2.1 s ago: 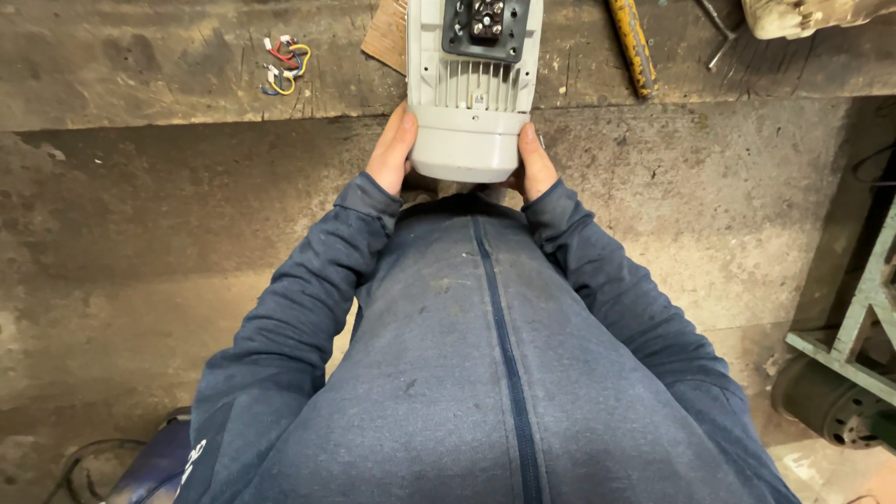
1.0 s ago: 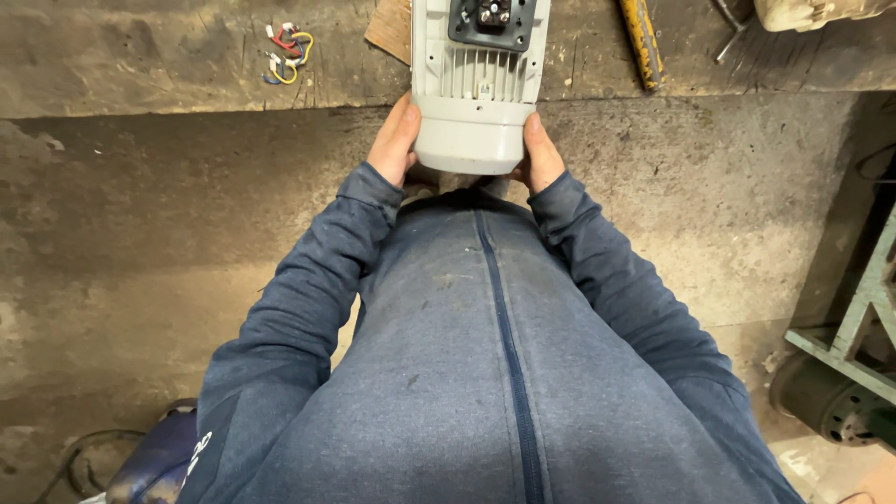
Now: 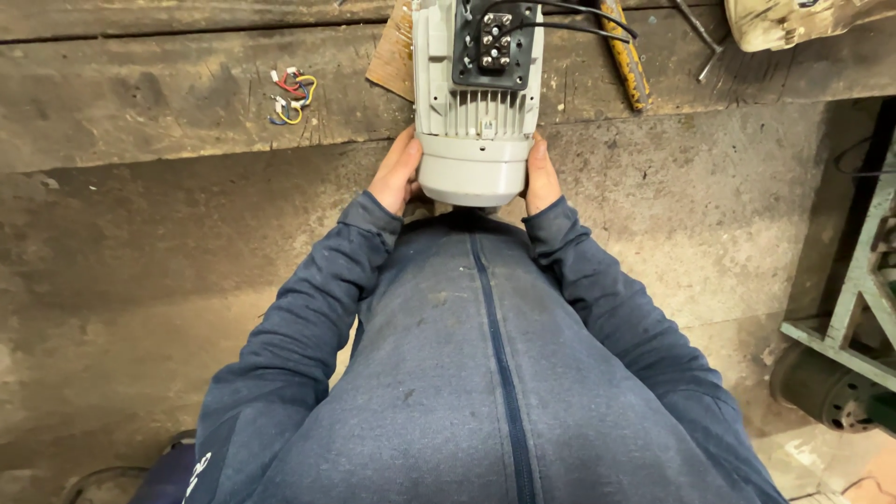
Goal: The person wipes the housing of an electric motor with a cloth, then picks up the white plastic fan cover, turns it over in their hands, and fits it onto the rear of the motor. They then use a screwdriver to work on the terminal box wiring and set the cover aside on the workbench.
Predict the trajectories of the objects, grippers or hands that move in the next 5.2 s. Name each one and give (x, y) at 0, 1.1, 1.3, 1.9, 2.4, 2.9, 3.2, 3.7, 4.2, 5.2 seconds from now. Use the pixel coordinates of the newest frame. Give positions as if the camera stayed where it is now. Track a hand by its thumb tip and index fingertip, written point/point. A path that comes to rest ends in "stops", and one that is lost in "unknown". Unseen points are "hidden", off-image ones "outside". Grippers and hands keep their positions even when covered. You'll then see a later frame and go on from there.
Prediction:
white plastic fan cover: (473, 171) (464, 213) (463, 216) (430, 228) (232, 156) (97, 51) (118, 66) stops
red and black screwdriver: hidden hidden hidden outside outside outside outside outside outside (543, 154)
left hand: (412, 141)/(424, 123) (434, 237)/(419, 158) (439, 249)/(424, 163) (396, 242)/(384, 231) (220, 229)/(176, 195) (148, 121)/(100, 112) (176, 179)/(100, 158) (325, 113)/(308, 87) (343, 104)/(345, 87) (468, 152)/(502, 109)
right hand: (545, 142)/(514, 122) (520, 198)/(506, 178) (520, 206)/(506, 185) (486, 223)/(483, 207) (483, 232)/(485, 210) (577, 164)/(584, 155) outside outside unknown

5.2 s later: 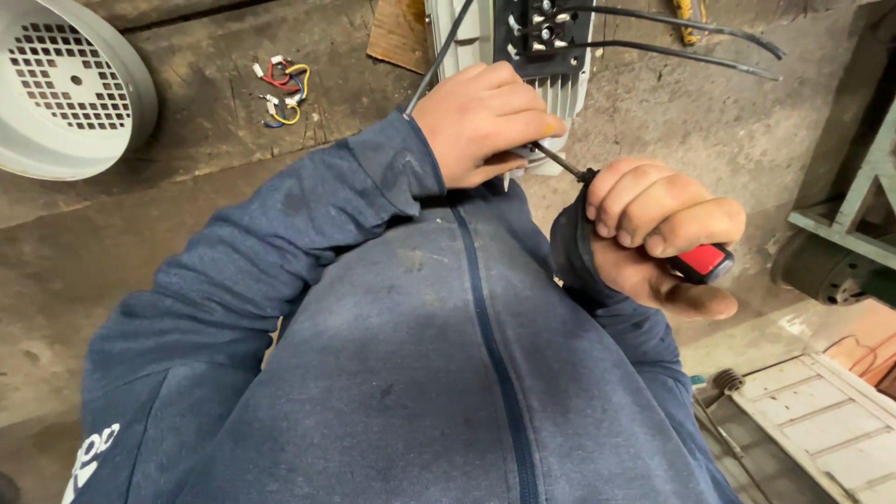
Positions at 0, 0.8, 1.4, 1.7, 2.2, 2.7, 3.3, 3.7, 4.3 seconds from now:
red and black screwdriver: (651, 231) (647, 205) (658, 112) (680, 153) (661, 164) (683, 149) (706, 154) (686, 166) (592, 215)
left hand: (519, 170)/(565, 126) (538, 150)/(552, 120) (516, 146)/(538, 125) (527, 153)/(540, 123) (512, 183)/(537, 139) (512, 170)/(538, 123) (523, 147)/(525, 125) (527, 147)/(531, 121) (524, 154)/(522, 133)
right hand: (729, 316)/(666, 239) (708, 316)/(656, 233) (784, 153)/(657, 171) (793, 228)/(683, 188) (774, 172)/(706, 162) (801, 152)/(724, 145) (825, 149)/(771, 156) (733, 180)/(727, 193) (600, 267)/(631, 239)

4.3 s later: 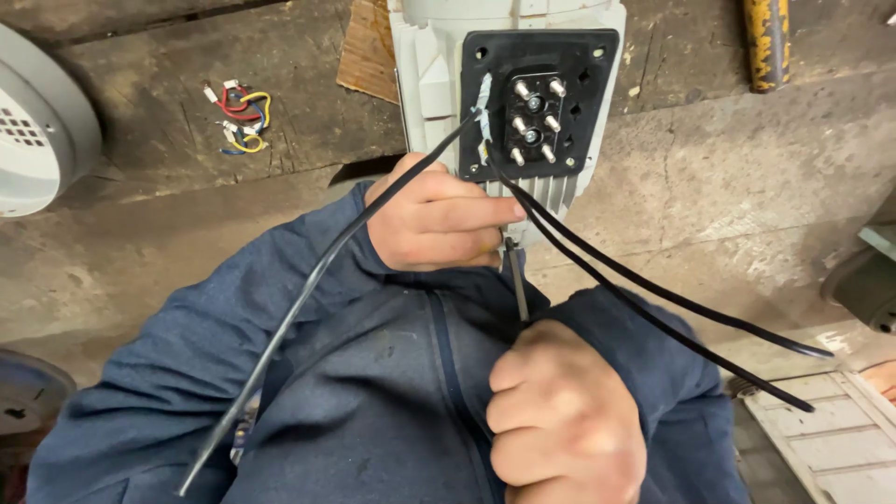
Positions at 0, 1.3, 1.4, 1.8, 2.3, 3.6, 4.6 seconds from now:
red and black screwdriver: (546, 385) (798, 398) (809, 392) (777, 361) (768, 354) (705, 312) (769, 33)
left hand: (495, 253)/(492, 235) (522, 252)/(528, 230) (522, 247)/(528, 228) (532, 257)/(549, 243) (547, 254)/(554, 233) (540, 252)/(556, 230) (485, 268)/(465, 260)
right hand: (529, 485)/(575, 463) outside/(825, 455) outside/(855, 447) outside/(813, 398) outside/(766, 372) (720, 402)/(687, 306) outside/(843, 14)

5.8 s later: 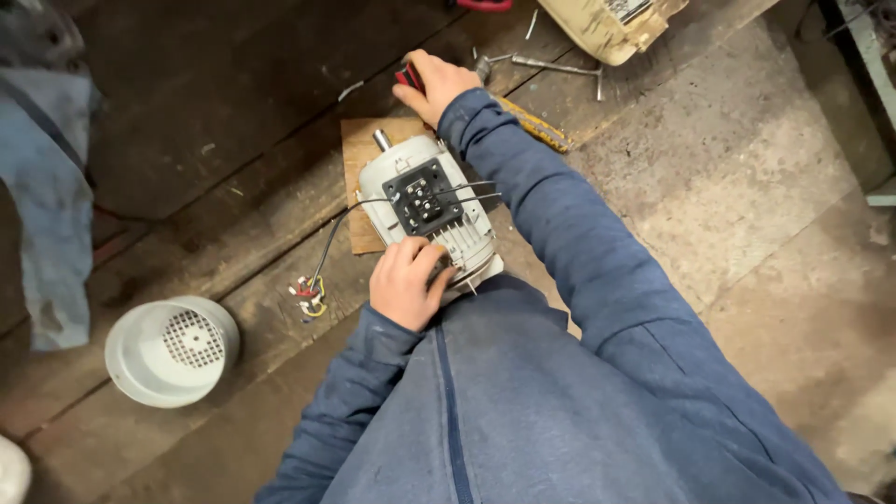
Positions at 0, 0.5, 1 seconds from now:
red and black screwdriver: (412, 77) (427, 94) (427, 94)
left hand: (453, 272)/(440, 255) (416, 317)/(432, 296) (305, 332)/(283, 284)
right hand: (397, 92)/(413, 68) (499, 178)/(504, 171) (493, 278)/(498, 266)

